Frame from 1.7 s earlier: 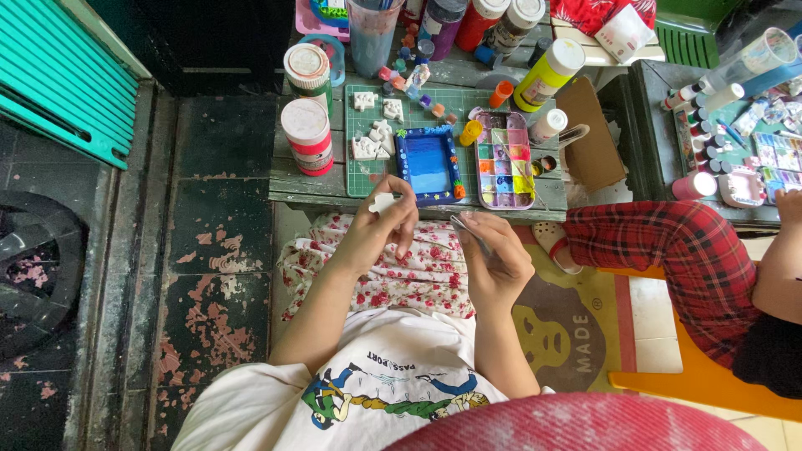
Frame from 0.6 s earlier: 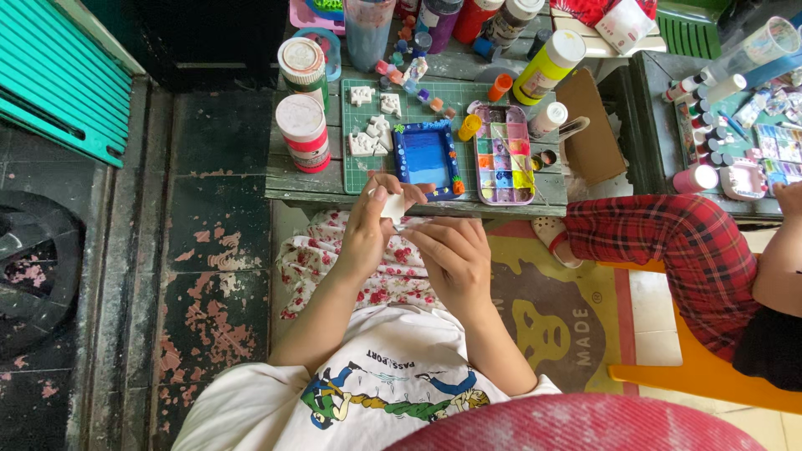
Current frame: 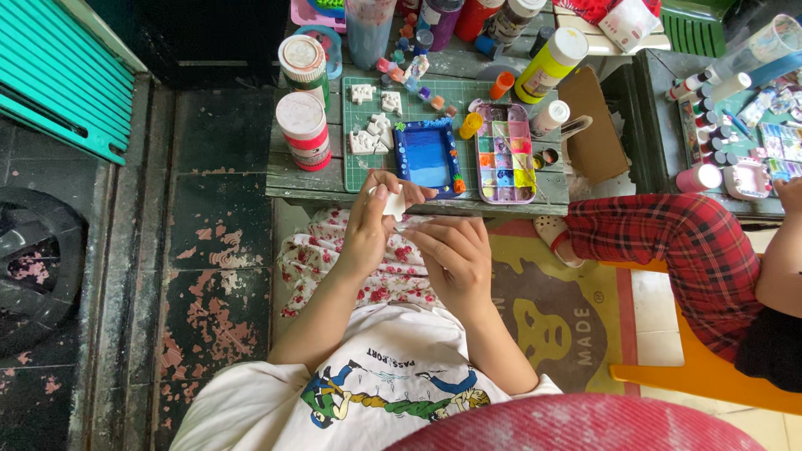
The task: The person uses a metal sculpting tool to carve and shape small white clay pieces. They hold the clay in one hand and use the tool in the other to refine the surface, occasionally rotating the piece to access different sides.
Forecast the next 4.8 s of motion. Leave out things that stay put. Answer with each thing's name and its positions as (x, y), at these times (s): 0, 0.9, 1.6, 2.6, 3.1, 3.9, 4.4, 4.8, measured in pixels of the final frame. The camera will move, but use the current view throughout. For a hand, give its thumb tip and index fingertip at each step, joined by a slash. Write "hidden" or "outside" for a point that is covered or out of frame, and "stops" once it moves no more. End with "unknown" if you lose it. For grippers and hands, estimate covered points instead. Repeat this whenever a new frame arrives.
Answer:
flat gray sculpting tool: (409, 228) (444, 242) (433, 247) (453, 225) (441, 225) (408, 232) (425, 222) (433, 234)
left hand: (380, 183)/(397, 192) (400, 207)/(405, 200) (399, 207)/(401, 203) (389, 190)/(398, 197) (390, 193)/(400, 201) (380, 190)/(394, 199) (385, 193)/(392, 194) (390, 205)/(395, 195)
right hand: (419, 238)/(412, 226) (436, 221)/(441, 207) (427, 224)/(431, 212) (440, 225)/(444, 215) (433, 228)/(435, 219) (415, 249)/(405, 235) (430, 234)/(422, 222) (420, 218)/(424, 203)

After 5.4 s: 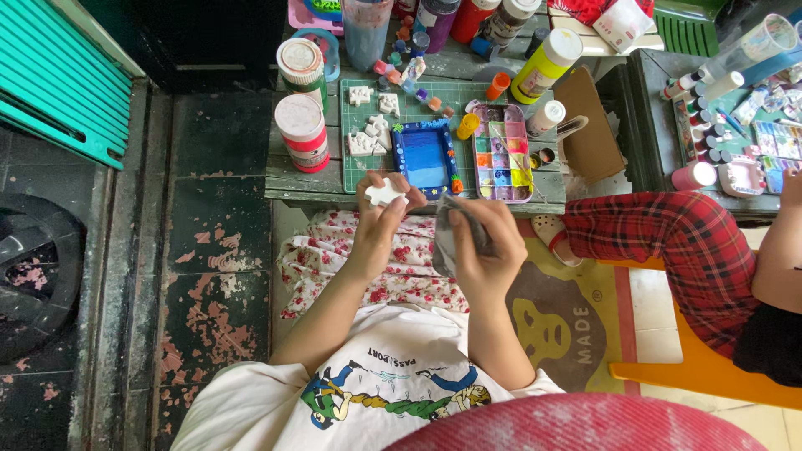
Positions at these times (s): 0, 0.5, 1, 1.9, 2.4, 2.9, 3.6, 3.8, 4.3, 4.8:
small white clay piece: (385, 194) (391, 201) (403, 217) (408, 214) (412, 212) stops
flat gray sculpting tool: (454, 233) (464, 238) (428, 227) (426, 224) (429, 223) (427, 226) (430, 237) (434, 247) (427, 231) (435, 246)
left hand: (399, 200)/(388, 182) (382, 189)/(398, 200) (392, 196)/(407, 224) (395, 191)/(411, 219) (401, 193)/(407, 225) (400, 192)/(412, 209) (407, 191)/(415, 217) (405, 194)/(421, 210) (404, 189)/(413, 208) (402, 188)/(417, 214)
right hand: (457, 215)/(460, 200) (462, 219)/(468, 205) (434, 241)/(430, 228) (427, 244)/(416, 232) (433, 236)/(427, 226) (434, 246)/(426, 235) (440, 244)/(436, 235) (441, 254)/(440, 250) (440, 250)/(429, 238) (446, 259)/(436, 247)

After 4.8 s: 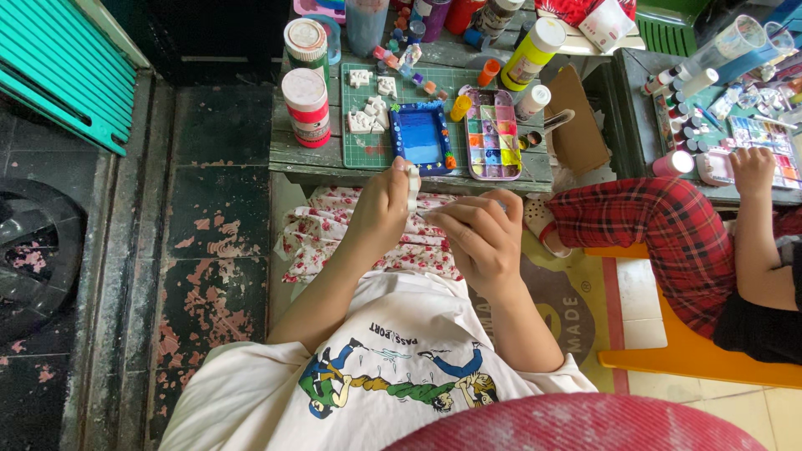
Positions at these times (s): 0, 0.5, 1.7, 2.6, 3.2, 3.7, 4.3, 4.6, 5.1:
small white clay piece: (412, 187) (409, 186) (417, 187) (413, 202) (415, 197) (413, 195) (411, 197) (409, 214) (412, 201)
flat gray sculpting tool: (430, 213) (434, 220) (432, 196) (481, 206) (439, 197) (435, 196) (434, 195) (489, 192) (501, 209)
left hand: (399, 164)/(413, 192) (396, 170)/(409, 194) (406, 173)/(416, 194) (407, 175)/(409, 214) (407, 176)/(410, 208) (400, 176)/(414, 194) (398, 178)/(414, 196) (417, 183)/(411, 212) (430, 216)/(427, 186)
right hand: (440, 227)/(430, 212) (430, 237)/(418, 225) (438, 206)/(434, 196) (483, 203)/(482, 195) (436, 216)/(428, 202) (435, 215)/(427, 202) (434, 219)/(422, 204) (487, 195)/(493, 192) (499, 202)/(506, 193)

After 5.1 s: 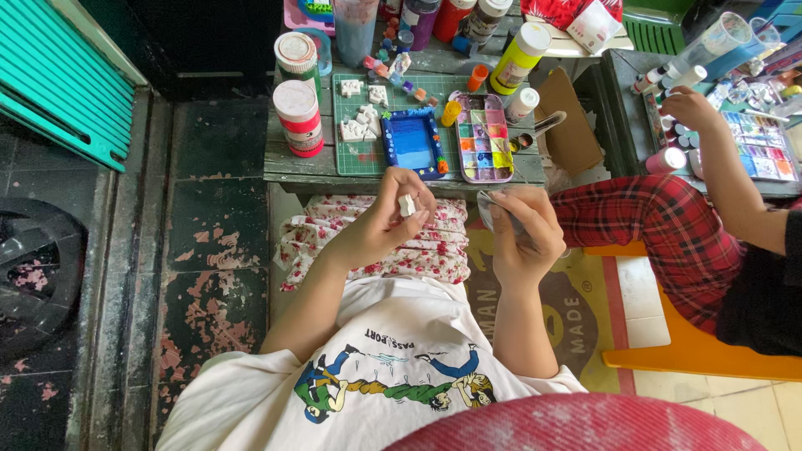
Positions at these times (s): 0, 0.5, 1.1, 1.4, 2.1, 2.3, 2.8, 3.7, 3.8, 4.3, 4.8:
small white clay piece: (406, 205) (411, 212) (420, 219) (419, 218) (417, 218) (417, 216) (423, 216) (422, 220) (422, 216) (424, 220) (428, 223)
flat gray sculpting tool: (494, 210) (443, 208) (459, 211) (476, 217) (468, 216) (467, 211) (476, 203) (473, 208) (471, 202) (475, 208) (481, 207)
left hand: (424, 220)/(420, 190) (423, 232)/(422, 181) (430, 239)/(431, 191) (431, 234)/(431, 191) (426, 233)/(426, 193) (427, 229)/(428, 190) (429, 236)/(430, 197) (427, 242)/(429, 206) (431, 241)/(429, 206) (432, 238)/(428, 206) (440, 244)/(435, 215)
right hand: (491, 204)/(498, 195) (438, 235)/(427, 220) (448, 239)/(438, 226) (454, 253)/(442, 239) (454, 248)/(439, 236) (447, 252)/(434, 239) (455, 243)/(441, 231) (447, 246)/(440, 232) (447, 250)/(439, 232) (446, 250)/(440, 236) (447, 254)/(437, 239)

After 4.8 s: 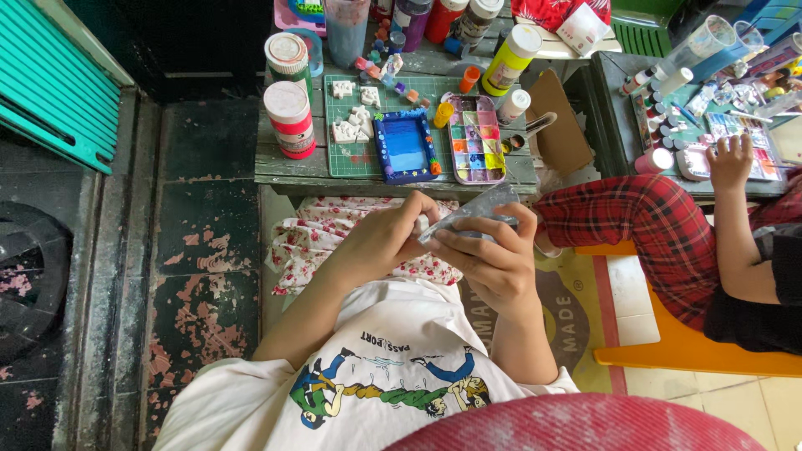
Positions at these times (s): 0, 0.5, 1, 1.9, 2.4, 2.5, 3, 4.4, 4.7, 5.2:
small white clay piece: (421, 224) (418, 221) (405, 219) (405, 243) (408, 236) (409, 235) (407, 227) (398, 206) (403, 214) (400, 212)
flat gray sculpting tool: (474, 208) (480, 204) (467, 221) (427, 238) (423, 239) (425, 234) (420, 232) (458, 242) (464, 244) (439, 209)
left hand: (434, 245)/(428, 216) (426, 240)/(422, 213) (424, 233)/(414, 207) (401, 221)/(421, 206) (401, 216)/(416, 201) (401, 214)/(416, 201) (404, 210)/(416, 197) (413, 217)/(406, 203) (386, 193)/(402, 200) (389, 201)/(398, 195)
right hand: (441, 255)/(431, 241) (439, 252)/(436, 236) (446, 254)/(439, 250) (432, 249)/(430, 237) (430, 252)/(426, 237) (429, 246)/(427, 234) (427, 248)/(422, 230) (445, 235)/(451, 224) (452, 233)/(458, 221) (422, 235)/(417, 221)

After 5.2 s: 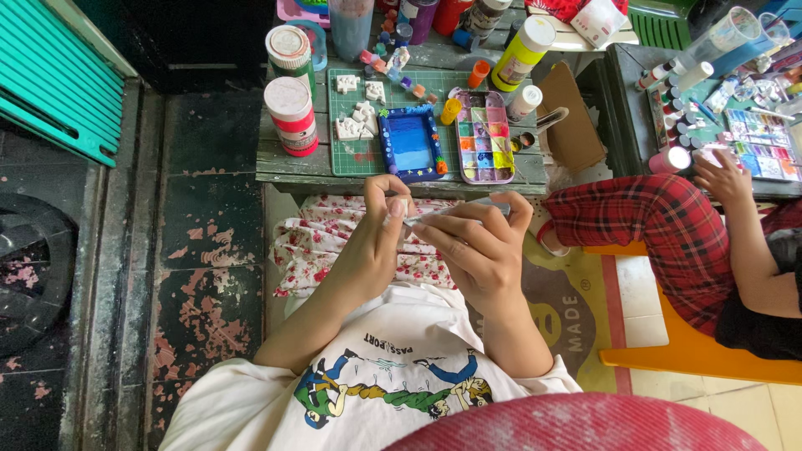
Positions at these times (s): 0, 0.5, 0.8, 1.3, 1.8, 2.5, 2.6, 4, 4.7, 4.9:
small white clay piece: (405, 213) (404, 209) (404, 208) (400, 206) (401, 205) (407, 210) (407, 208) (395, 178) (377, 182) (380, 184)
flat gray sculpting tool: (445, 212) (443, 212) (444, 213) (431, 215) (449, 212) (430, 221) (421, 222) (443, 207) (411, 198) (408, 196)
left hand: (393, 202)/(402, 195) (388, 201)/(391, 185) (390, 200)/(388, 181) (392, 200)/(384, 180) (391, 193)/(399, 185) (397, 195)/(406, 199) (397, 194)/(407, 196) (381, 160)/(392, 164) (392, 182)/(387, 174) (392, 185)/(388, 173)
right hand: (427, 238)/(422, 224) (431, 241)/(420, 222) (431, 238)/(417, 223) (436, 230)/(433, 222) (427, 235)/(417, 224) (433, 233)/(427, 224) (435, 237)/(423, 225) (434, 200)/(437, 190) (418, 205)/(413, 193) (415, 207)/(411, 193)

